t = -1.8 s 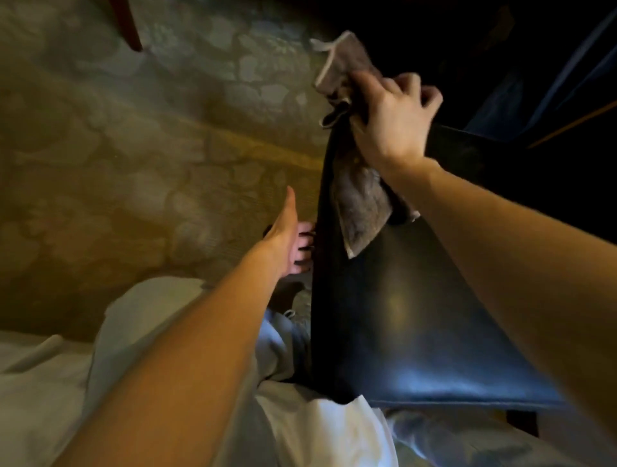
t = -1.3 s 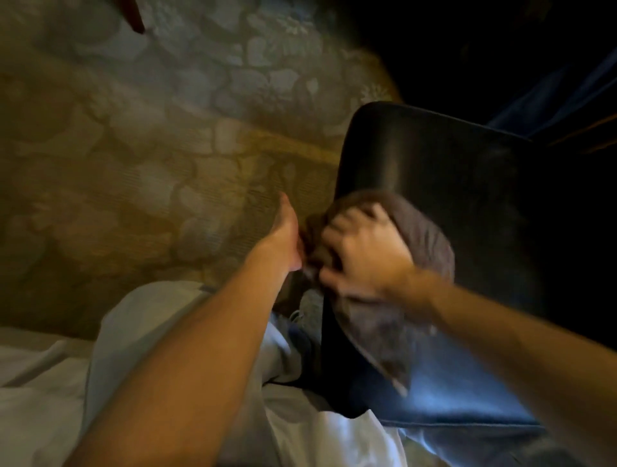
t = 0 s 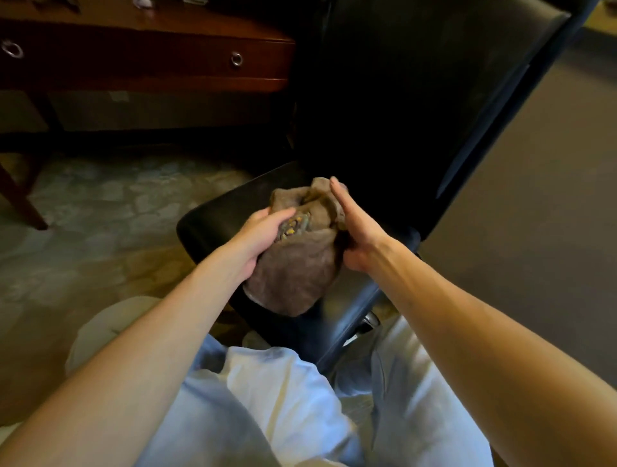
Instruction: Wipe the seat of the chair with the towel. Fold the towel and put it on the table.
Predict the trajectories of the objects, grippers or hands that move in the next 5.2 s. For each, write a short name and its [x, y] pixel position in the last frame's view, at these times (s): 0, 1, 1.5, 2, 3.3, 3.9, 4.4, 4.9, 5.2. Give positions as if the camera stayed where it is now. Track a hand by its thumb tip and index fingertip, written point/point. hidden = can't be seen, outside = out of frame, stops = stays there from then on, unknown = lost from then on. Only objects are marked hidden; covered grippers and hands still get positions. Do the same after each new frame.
brown towel: [297, 248] [372, 249] hidden hidden [345, 211] [287, 201] [176, 173] [122, 126] [33, 118]
black office chair: [371, 173] [350, 172] hidden hidden [216, 113] [100, 111] [21, 100] [27, 88] [32, 79]
left hand: [296, 210]/[299, 213] [277, 250]/[237, 261] unknown
right hand: [319, 184]/[307, 215] [402, 198]/[412, 192] unknown

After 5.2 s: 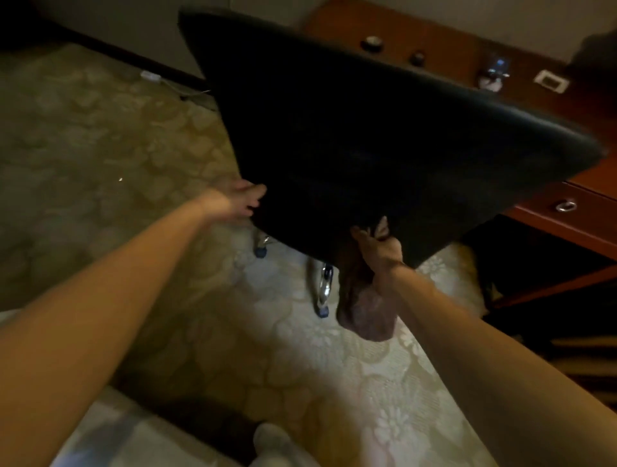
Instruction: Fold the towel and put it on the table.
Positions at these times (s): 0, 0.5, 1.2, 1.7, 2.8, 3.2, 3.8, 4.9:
brown towel: [368, 294] [79, 189] outside outside outside outside outside outside
black office chair: [357, 159] [277, 135] stops
left hand: [265, 187]/[261, 193] [82, 198]/[93, 180] outside outside outside outside outside outside
right hand: [353, 230]/[360, 237] [28, 53]/[60, 103] outside outside outside outside outside outside

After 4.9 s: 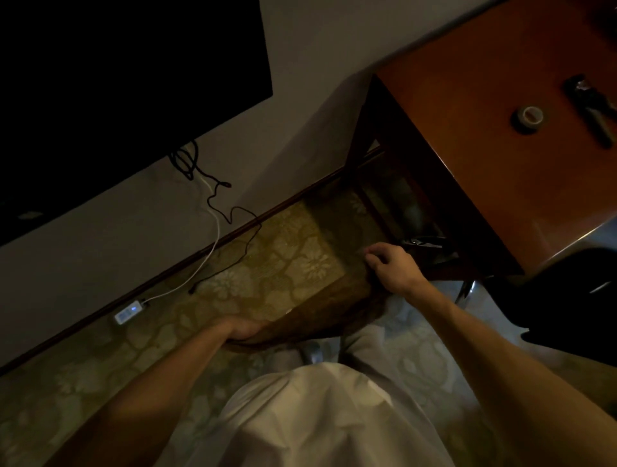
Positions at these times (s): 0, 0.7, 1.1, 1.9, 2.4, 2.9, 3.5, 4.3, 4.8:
brown towel: [318, 313] [313, 271] [311, 281] [319, 296] [319, 290] [347, 279] [431, 225] [589, 134] [521, 173]
left hand: [268, 305]/[264, 315] [257, 272]/[261, 281] [254, 278]/[251, 278] [252, 283]/[251, 286] [257, 304]/[254, 275] [264, 255]/[273, 250] [336, 156]/[344, 153] [542, 41]/[556, 38] [447, 141]/[436, 160]
right hand: [367, 255]/[362, 253] [391, 223]/[383, 223] [397, 235]/[391, 239] [392, 293]/[388, 272] [388, 308]/[386, 270] [421, 277]/[426, 276] [544, 230]/[541, 230] outside [582, 217]/[587, 226]

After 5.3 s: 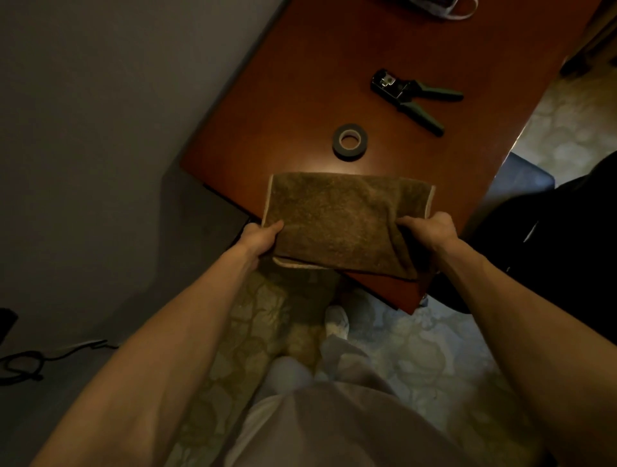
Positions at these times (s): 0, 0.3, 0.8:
brown towel: [345, 223] [299, 210] [257, 169]
left hand: [283, 221]/[278, 232] [230, 191]/[227, 191] [194, 127]/[188, 128]
right hand: [398, 216]/[409, 219] [350, 210]/[364, 201] [314, 196]/[329, 189]

